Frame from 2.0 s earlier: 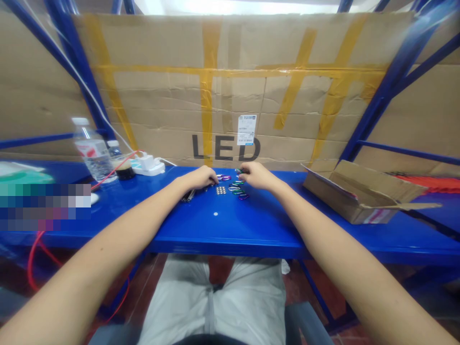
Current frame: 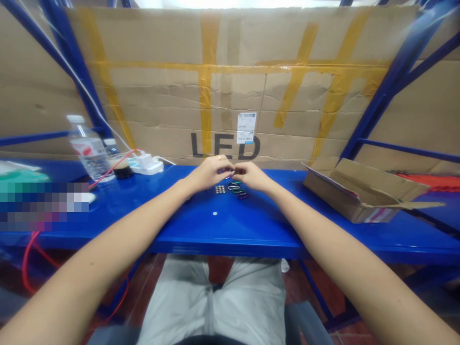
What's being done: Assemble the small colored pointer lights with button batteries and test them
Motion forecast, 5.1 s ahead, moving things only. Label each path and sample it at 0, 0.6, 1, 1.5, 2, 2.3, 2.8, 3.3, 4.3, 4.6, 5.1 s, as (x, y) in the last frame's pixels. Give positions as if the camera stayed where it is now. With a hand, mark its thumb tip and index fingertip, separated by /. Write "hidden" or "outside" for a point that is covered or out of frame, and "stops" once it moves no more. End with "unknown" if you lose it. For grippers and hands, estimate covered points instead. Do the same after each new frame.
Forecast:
right hand: (231, 178)/(232, 178) (232, 175)/(231, 176) (237, 172)/(229, 171) (240, 165)/(227, 167) (240, 168)/(230, 167) (239, 168)/(230, 165) (239, 169)/(229, 168) (239, 163)/(227, 165) (239, 167)/(228, 166) stops

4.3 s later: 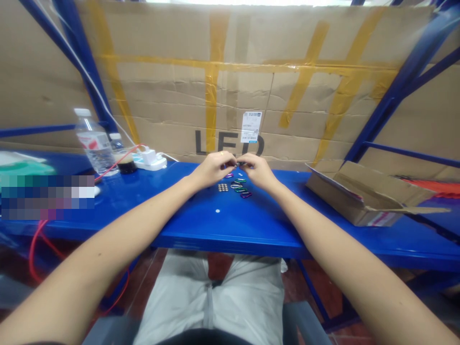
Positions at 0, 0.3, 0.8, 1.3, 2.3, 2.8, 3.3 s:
green pointer light body: (239, 163) (239, 163) (239, 163) (240, 164) (241, 169) (240, 174) (240, 173)
left hand: (235, 167)/(235, 167) (234, 166)/(236, 165) (233, 165)/(237, 165) (233, 164)/(237, 164) (208, 176)/(212, 179) (213, 184)/(212, 183) (208, 184)/(209, 183)
right hand: (242, 166)/(232, 164) (242, 166)/(232, 164) (240, 168)/(232, 164) (239, 167)/(232, 164) (236, 173)/(231, 171) (235, 179)/(228, 178) (235, 179)/(229, 177)

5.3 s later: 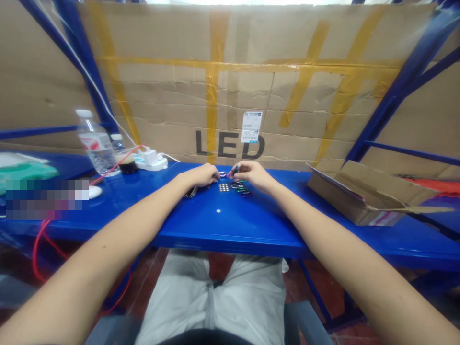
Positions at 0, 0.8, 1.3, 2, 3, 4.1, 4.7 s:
green pointer light body: (237, 170) (238, 170) (235, 174) (235, 174) (222, 161) (228, 158) (230, 162)
left hand: (215, 179)/(219, 183) (212, 181)/(215, 184) (213, 180)/(217, 181) (232, 174)/(235, 174) (221, 154)/(223, 152) (227, 161)/(228, 161) (233, 166)/(234, 166)
right hand: (234, 178)/(233, 172) (231, 175)/(232, 176) (230, 179)/(229, 179) (231, 179)/(226, 176) (236, 172)/(232, 170) (238, 163)/(235, 160) (235, 165)/(234, 162)

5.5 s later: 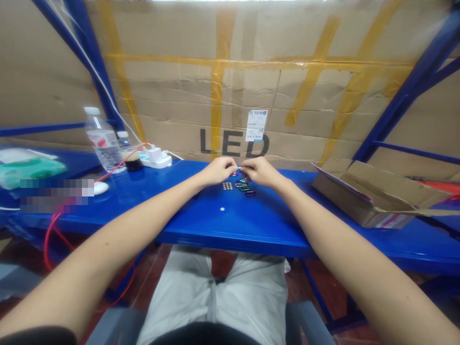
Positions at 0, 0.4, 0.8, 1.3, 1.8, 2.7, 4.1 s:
green pointer light body: (236, 168) (236, 168) (238, 167) (235, 164) (223, 162) (222, 162) (231, 167)
pointer end cap with green clip: hidden hidden hidden (244, 179) (245, 176) (246, 168) (241, 168)
left hand: (237, 168)/(235, 172) (239, 171)/(240, 172) (240, 169)/(243, 171) (238, 164)/(238, 164) (226, 156)/(228, 157) (226, 156)/(226, 158) (235, 169)/(239, 168)
right hand: (242, 170)/(245, 177) (239, 172)/(247, 175) (245, 169)/(253, 170) (243, 160)/(243, 169) (248, 181)/(244, 180) (247, 169)/(244, 168) (242, 167)/(244, 169)

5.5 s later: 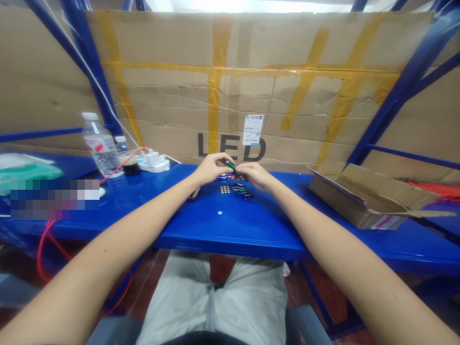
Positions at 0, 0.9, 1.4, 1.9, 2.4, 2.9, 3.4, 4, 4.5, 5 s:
left hand: (232, 170)/(234, 165) (214, 135)/(232, 148) (207, 138)/(232, 150) (209, 139)/(232, 150) (205, 138)/(229, 148) (206, 139)/(231, 150) stops

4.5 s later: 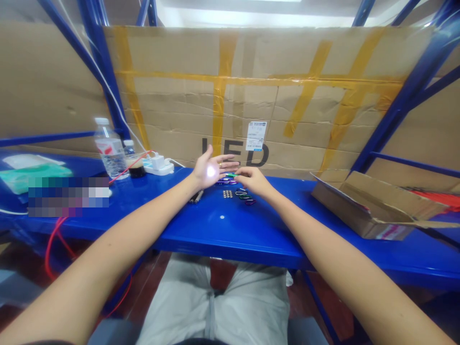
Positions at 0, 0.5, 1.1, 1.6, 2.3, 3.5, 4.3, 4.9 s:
green pointer light body: (232, 175) (232, 175) (233, 175) (233, 175) (234, 174) (226, 184) (222, 186) (222, 186)
pointer end cap with green clip: hidden hidden hidden hidden (244, 177) (237, 185) stops
left hand: (212, 145)/(236, 156) (212, 144)/(236, 157) (213, 145)/(236, 157) (213, 144)/(236, 157) (232, 175)/(231, 174) (218, 185)/(218, 185) (194, 199)/(208, 189) (198, 204)/(210, 190)
right hand: (235, 178)/(235, 180) (233, 177)/(236, 179) (234, 176)/(235, 179) (234, 176)/(235, 178) (241, 180)/(237, 172) (239, 184)/(233, 185) (250, 176)/(245, 177) (249, 177)/(245, 179)

